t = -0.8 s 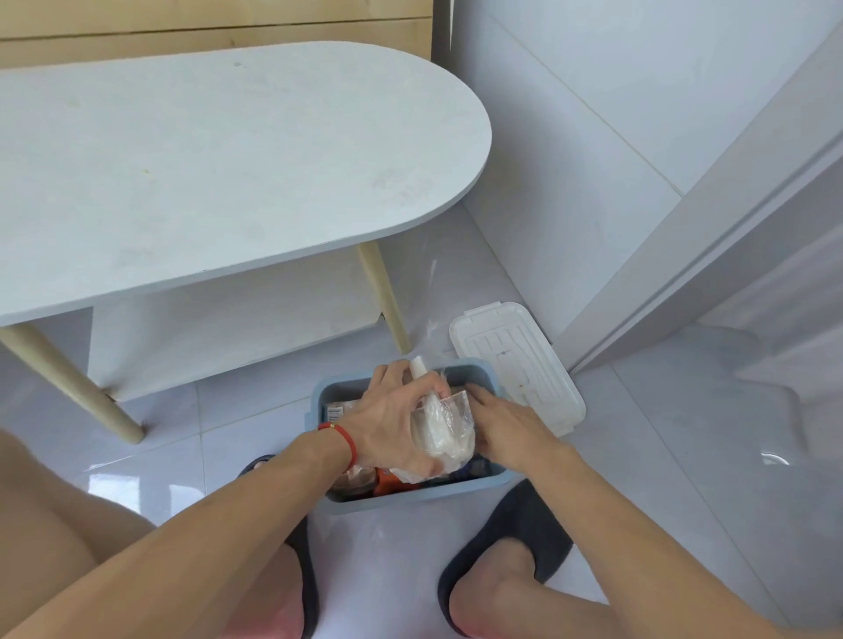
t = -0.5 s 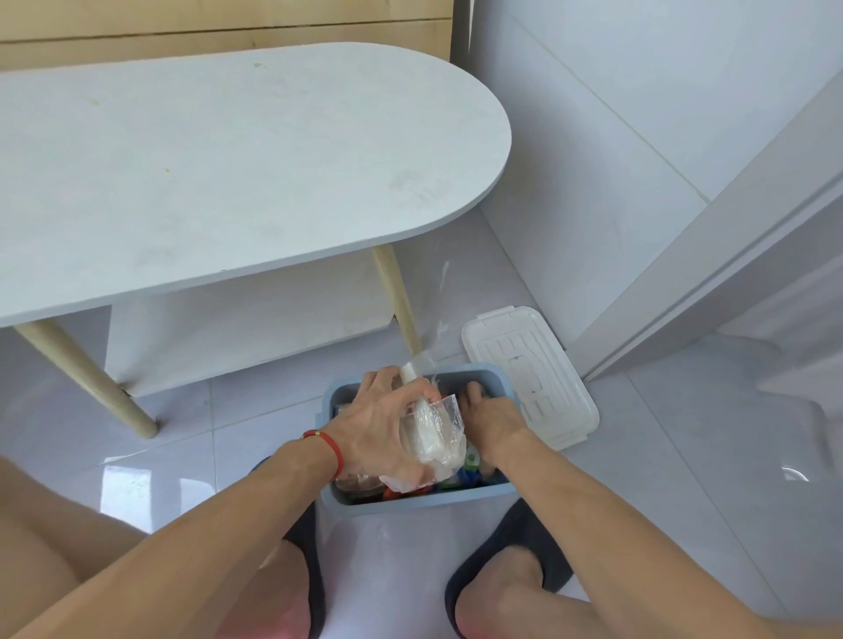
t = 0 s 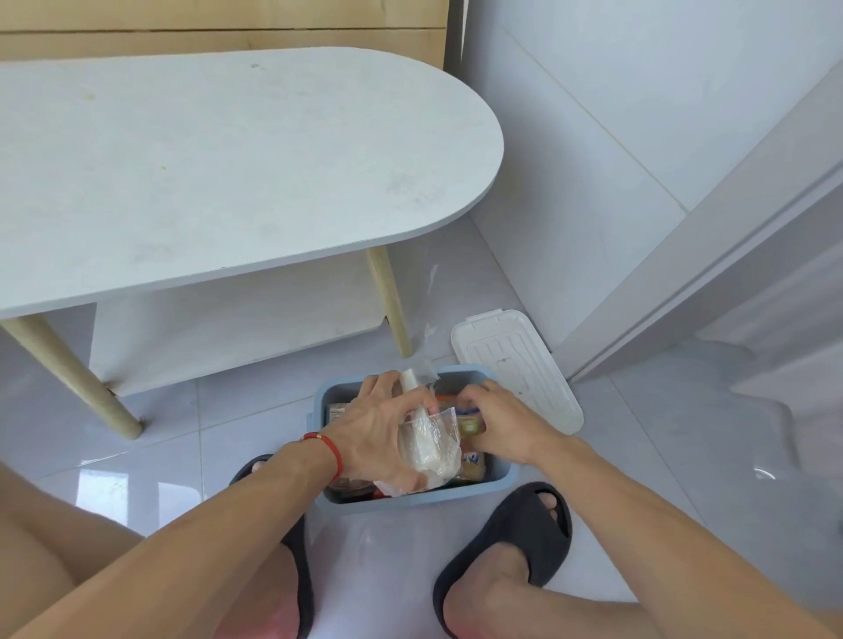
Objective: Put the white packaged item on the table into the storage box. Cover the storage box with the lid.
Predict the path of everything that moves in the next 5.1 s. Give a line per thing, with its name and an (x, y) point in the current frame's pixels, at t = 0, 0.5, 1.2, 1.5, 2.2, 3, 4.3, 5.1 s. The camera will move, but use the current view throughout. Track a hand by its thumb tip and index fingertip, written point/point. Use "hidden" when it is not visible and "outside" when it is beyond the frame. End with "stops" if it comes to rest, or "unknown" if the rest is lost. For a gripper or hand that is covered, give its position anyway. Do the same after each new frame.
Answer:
white item in clear plastic wrap: (429, 439) (462, 434) (461, 438) (453, 436) (443, 432) (443, 432) hidden hidden
yellow snack packet: (470, 444) (502, 426) (489, 428) (482, 424) (480, 415) (480, 415) hidden hidden
white plastic box lid: (519, 370) (519, 370) (519, 370) (519, 370) (519, 370) (527, 374) (402, 438) (416, 423)
left hand: (428, 484)/(436, 408) (463, 489)/(476, 421) (452, 483)/(471, 414) (442, 457)/(460, 416) (453, 505)/(450, 423) (454, 496)/(460, 413) (306, 437)/(287, 415) (443, 483)/(448, 408)
right hand: (457, 446)/(456, 404) (487, 407)/(502, 406) (476, 401)/(492, 390) (497, 436)/(485, 403) (546, 423)/(532, 425) (538, 437)/(556, 445) (518, 438)/(495, 405) (494, 412)/(528, 409)

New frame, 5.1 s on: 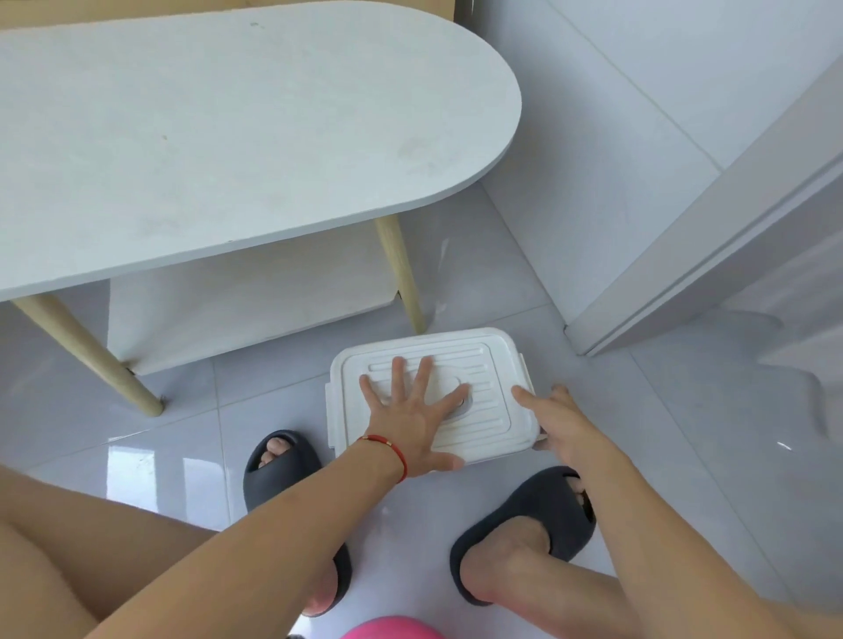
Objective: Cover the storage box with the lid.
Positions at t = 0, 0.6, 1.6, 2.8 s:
white plastic box lid: (432, 399) (429, 399) (433, 402) (451, 371)
left hand: (460, 458)/(464, 384) (460, 457)/(463, 383) (367, 421)/(343, 429) (368, 397)/(366, 404)
right hand: (511, 388)/(545, 384) (527, 388)/(521, 395) (409, 422)/(428, 364) (476, 426)/(466, 367)

